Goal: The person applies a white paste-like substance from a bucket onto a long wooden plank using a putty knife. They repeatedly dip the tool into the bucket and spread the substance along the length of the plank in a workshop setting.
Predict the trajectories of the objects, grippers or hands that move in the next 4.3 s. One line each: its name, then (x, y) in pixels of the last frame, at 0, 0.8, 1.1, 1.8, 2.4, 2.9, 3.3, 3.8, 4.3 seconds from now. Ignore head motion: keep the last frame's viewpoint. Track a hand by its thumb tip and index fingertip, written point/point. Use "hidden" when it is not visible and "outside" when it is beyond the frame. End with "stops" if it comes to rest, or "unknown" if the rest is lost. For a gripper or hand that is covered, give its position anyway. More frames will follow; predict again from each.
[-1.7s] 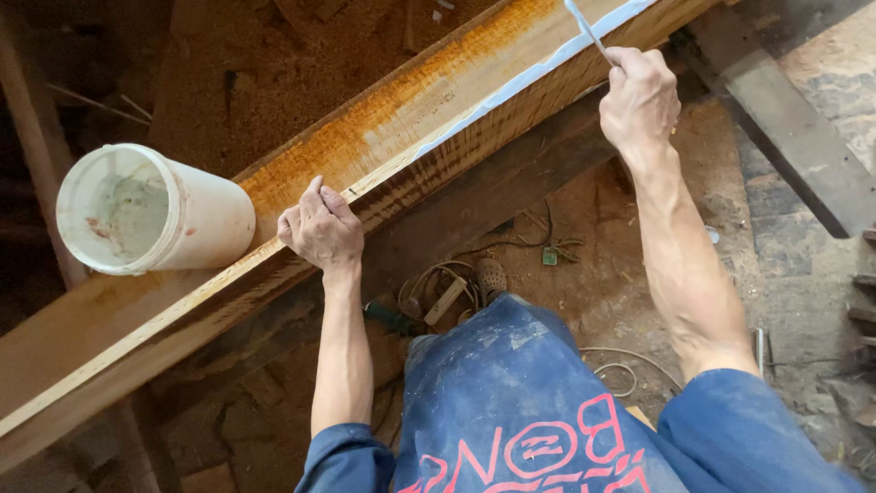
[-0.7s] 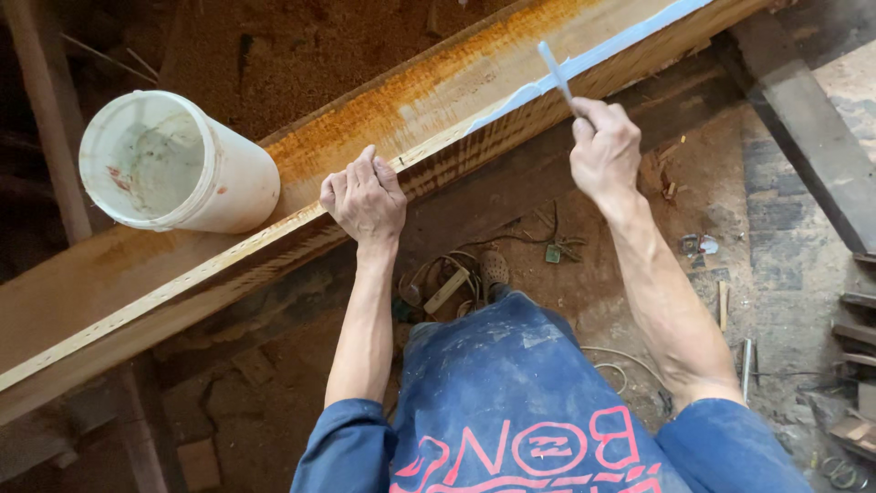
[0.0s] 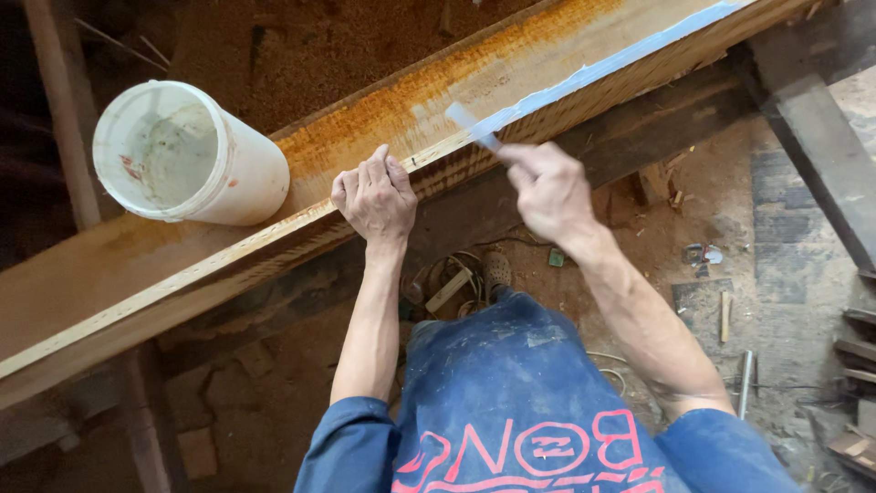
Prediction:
narrow paste-coated putty knife: (485, 134) (722, 20) (714, 36) (647, 83) (503, 169) (500, 140) (508, 137) (544, 132) (524, 146)
long wooden plank with pale edge: (452, 159) (455, 169) (457, 180) (464, 180) (456, 171) (458, 173) (452, 178) (462, 169) (468, 180)
left hand: (391, 159)/(383, 147) (377, 168)/(370, 161) (382, 183)/(380, 174) (382, 185)/(377, 179) (374, 188)/(369, 185) (369, 192)/(363, 187) (368, 196)/(361, 189) (371, 191)/(365, 185) (385, 194)/(378, 187)
right hand: (519, 168)/(506, 152) (721, 68)/(720, 51) (729, 80)/(726, 62) (661, 138)/(655, 119) (534, 191)/(526, 168) (528, 180)/(520, 160) (530, 178)/(522, 156) (555, 172)/(551, 150) (544, 190)/(540, 166)

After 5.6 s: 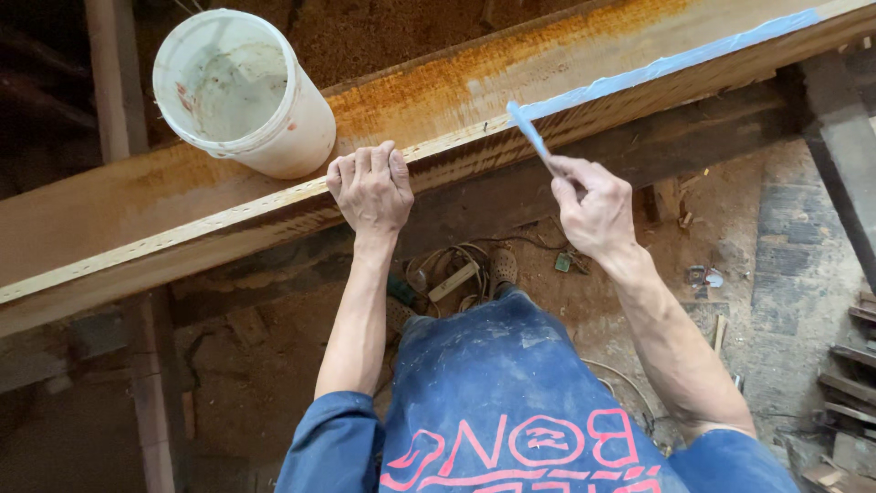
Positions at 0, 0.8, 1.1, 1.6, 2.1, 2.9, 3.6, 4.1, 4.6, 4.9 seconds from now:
narrow paste-coated putty knife: (535, 140) (553, 134) (618, 123) (707, 83) (561, 140) (495, 125) (468, 167) (465, 160) (416, 119) (300, 78)
long wooden plank with pale edge: (482, 148) (476, 150) (472, 151) (477, 148) (474, 151) (480, 160) (483, 148) (484, 147) (478, 148) (444, 154)
left hand: (397, 150)/(390, 143) (398, 148)/(393, 141) (396, 150)/(390, 146) (388, 144)/(382, 141) (393, 153)/(391, 151) (362, 168)/(357, 165) (361, 167)/(353, 156) (360, 170)/(352, 159) (337, 161)/(309, 134) (265, 157)/(228, 115)
right hand: (561, 176)/(557, 155) (569, 179)/(567, 154) (622, 164)/(619, 147) (696, 126)/(702, 108) (597, 160)/(598, 141) (491, 170)/(505, 141) (495, 192)/(494, 166) (484, 202)/(479, 176) (462, 172)/(451, 155) (355, 84)/(347, 78)

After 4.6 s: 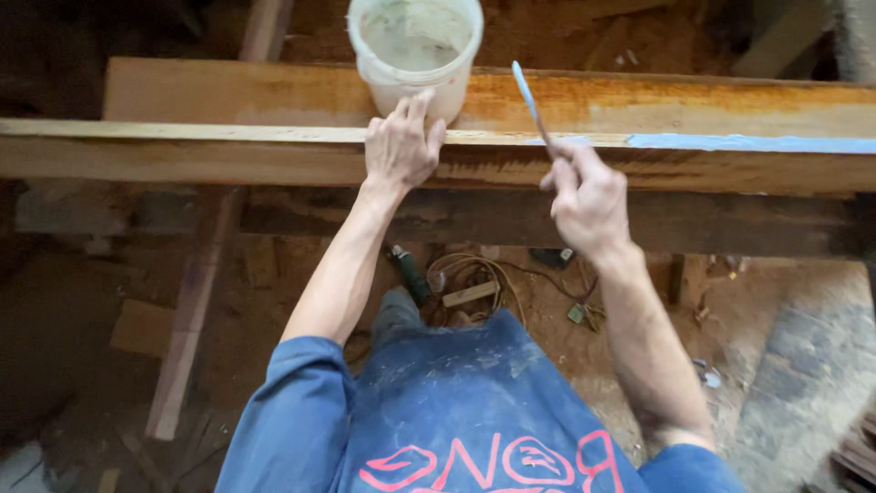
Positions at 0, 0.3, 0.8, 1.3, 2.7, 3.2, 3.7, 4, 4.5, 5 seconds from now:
narrow paste-coated putty knife: (534, 110) (444, 39) (473, 74) (501, 110) (474, 139) (510, 114) (457, 110) (451, 116) (436, 128) (445, 119)
white plastic bucket: (416, 52) (402, 34) (380, 6) (363, 14) stops
long wooden plank with pale edge: (568, 160) (534, 155) (508, 121) (534, 120) (537, 117) (533, 109) (498, 108) (487, 102) (503, 106) (517, 109)
left hand: (439, 123)/(425, 91) (375, 97)/(361, 49) (372, 104)/(369, 49) (366, 87)/(361, 91) (378, 82)/(370, 97) (379, 84)/(372, 98) (368, 83)/(362, 95) (365, 85)/(358, 100) (357, 91)/(358, 72) (355, 90)/(355, 72)
right hand: (554, 171)/(549, 153) (489, 61)/(483, 55) (420, 48)/(425, 44) (514, 151)/(513, 139) (496, 183)/(495, 167) (505, 169)/(508, 149) (446, 158)/(452, 136) (448, 163)/(453, 142) (445, 173)/(446, 153) (445, 167)/(453, 144)

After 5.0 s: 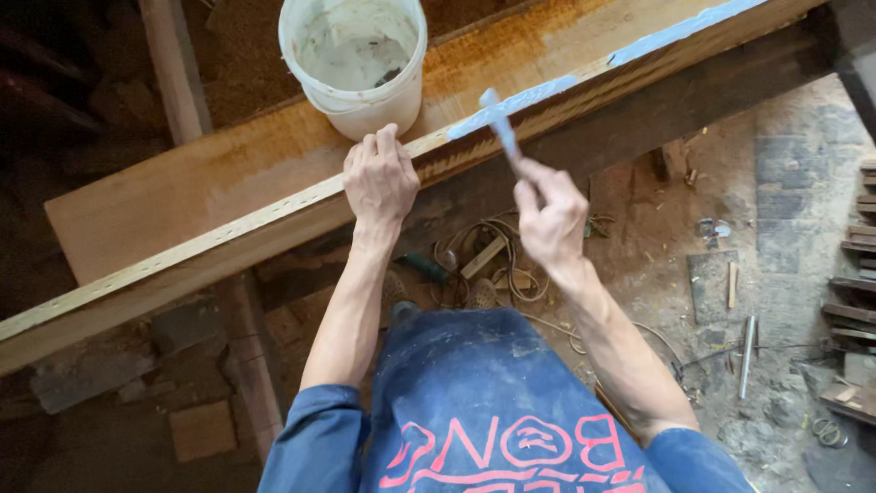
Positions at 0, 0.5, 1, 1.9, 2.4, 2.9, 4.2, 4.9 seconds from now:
narrow paste-coated putty knife: (505, 134) (547, 111) (470, 143) (534, 111) (445, 149) (440, 147) (458, 149) (424, 137)
long wooden plank with pale edge: (575, 96) (575, 87) (574, 86) (582, 78) (566, 66) (567, 66) (557, 84) (545, 71)
left hand: (397, 141)/(392, 124) (395, 140)/(387, 138) (374, 147)/(368, 161) (366, 146)/(362, 156) (363, 142)/(359, 151) (365, 143)/(359, 157) (348, 144)/(342, 151) (348, 155)/(340, 155)
right hand: (523, 180)/(523, 155) (546, 158)/(547, 135) (499, 186)/(492, 161) (537, 163)/(536, 134) (477, 188)/(472, 163) (479, 193)/(468, 167) (465, 183)/(458, 172) (438, 188)/(435, 166)

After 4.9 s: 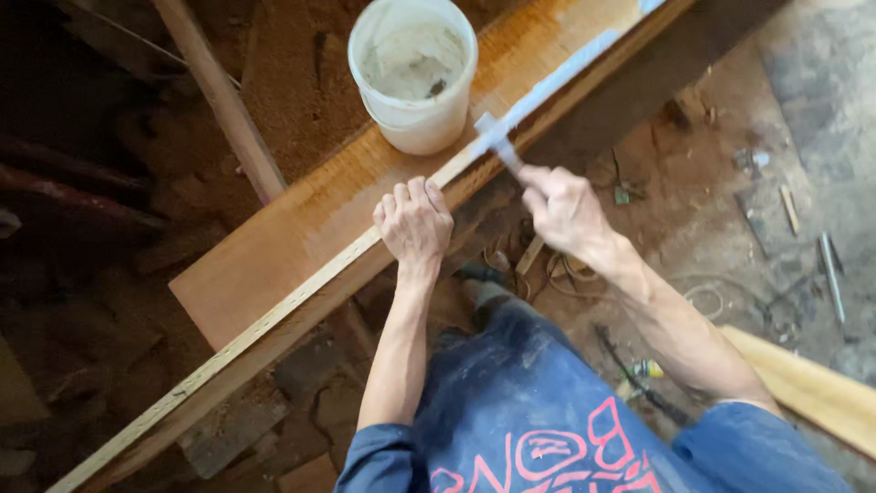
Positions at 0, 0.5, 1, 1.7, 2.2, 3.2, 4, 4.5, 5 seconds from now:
narrow paste-coated putty knife: (504, 148) (515, 78) (527, 6) (598, 127) (575, 129) (554, 130) (518, 138) (528, 123) (505, 157)
long wooden plank with pale edge: (602, 62) (635, 57) (649, 48) (676, 41) (683, 34) (686, 29) (668, 38) (674, 32) (684, 32)
left hand: (434, 182)/(425, 185) (425, 187)/(423, 203) (435, 186)/(433, 204) (451, 173)/(441, 194) (444, 175)/(436, 195) (435, 183)/(431, 203) (432, 181)/(428, 200) (434, 182)/(430, 200) (428, 186)/(424, 202)
right hand: (527, 189)/(519, 171) (452, 58)/(451, 57) (559, 2)/(545, 3) (630, 162)/(630, 148) (614, 149)/(607, 135) (599, 148)/(587, 133) (567, 155)/(555, 139) (566, 161)/(553, 146) (552, 173)/(539, 160)

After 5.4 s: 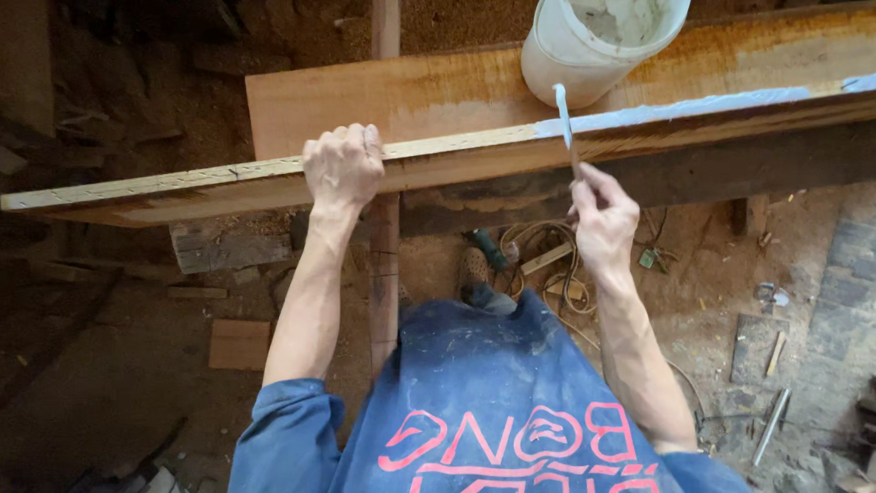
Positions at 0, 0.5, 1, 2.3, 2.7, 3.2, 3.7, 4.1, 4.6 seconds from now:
narrow paste-coated putty knife: (568, 136) (548, 148) (539, 149) (481, 151) (456, 157) (503, 114) (612, 67) (638, 104) (721, 186)
white plastic bucket: (600, 33) (600, 33) (600, 33) (600, 33) (600, 33) (547, 20) outside hidden hidden
long wooden plank with pale edge: (766, 115) (761, 110) (763, 114) (685, 111) (667, 117) (726, 114) (791, 101) (792, 105) (654, 132)
left hand: (371, 126)/(363, 147) (365, 123)/(358, 141) (362, 123)/(357, 138) (326, 119)/(318, 137) (315, 115)/(311, 123) (306, 104)/(300, 126) (314, 110)/(308, 130) (363, 138)/(330, 158) (421, 134)/(366, 123)
right hand: (579, 184)/(581, 165) (559, 199)/(557, 177) (560, 188)/(559, 168) (492, 204)/(498, 175) (459, 203)/(463, 172) (500, 174)/(515, 144) (588, 132)/(606, 117) (613, 154)/(615, 149) (686, 222)/(684, 217)

